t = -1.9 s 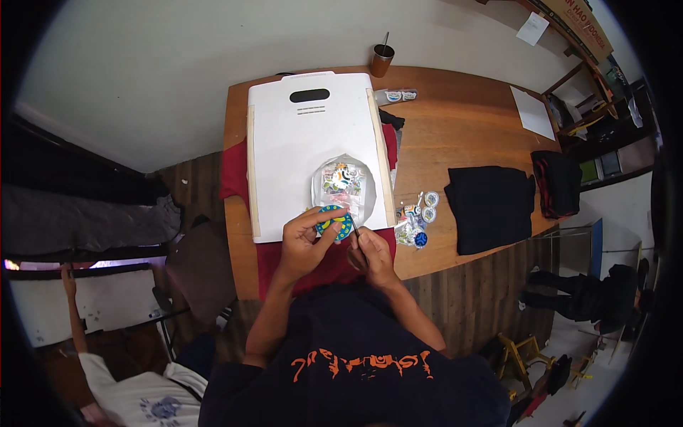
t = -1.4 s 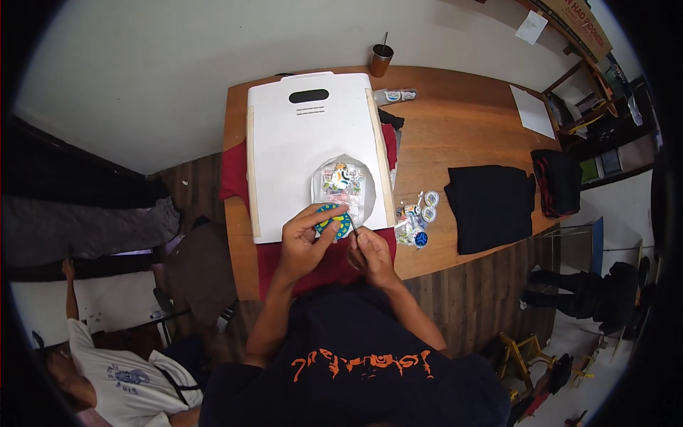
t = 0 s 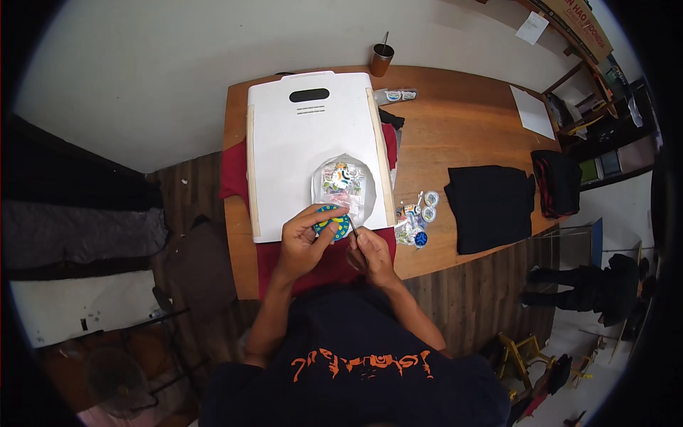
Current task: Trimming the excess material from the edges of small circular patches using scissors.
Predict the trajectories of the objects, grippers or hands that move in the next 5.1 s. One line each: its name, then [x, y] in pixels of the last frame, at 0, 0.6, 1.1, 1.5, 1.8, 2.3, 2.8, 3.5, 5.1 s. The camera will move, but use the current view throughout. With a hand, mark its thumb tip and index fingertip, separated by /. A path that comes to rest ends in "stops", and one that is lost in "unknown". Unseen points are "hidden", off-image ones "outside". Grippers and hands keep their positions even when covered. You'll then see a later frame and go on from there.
small black scissors: [355, 233] [356, 232] [356, 231] [355, 229] [372, 222] [363, 215] [368, 217] [371, 220] [348, 230]
left hand: [330, 224]/[339, 208] [332, 222]/[340, 207] [333, 224]/[339, 208] [328, 221]/[335, 206] [325, 218]/[331, 203] [328, 221]/[333, 202] [325, 217]/[327, 203] [327, 219]/[325, 200] [323, 219]/[317, 195]
right hand: [357, 233]/[350, 247] [357, 233]/[350, 247] [357, 231]/[350, 247] [359, 231]/[349, 245] [376, 213]/[357, 209] [335, 219]/[338, 217] [337, 213]/[341, 216] [336, 217]/[343, 216] [351, 231]/[337, 244]

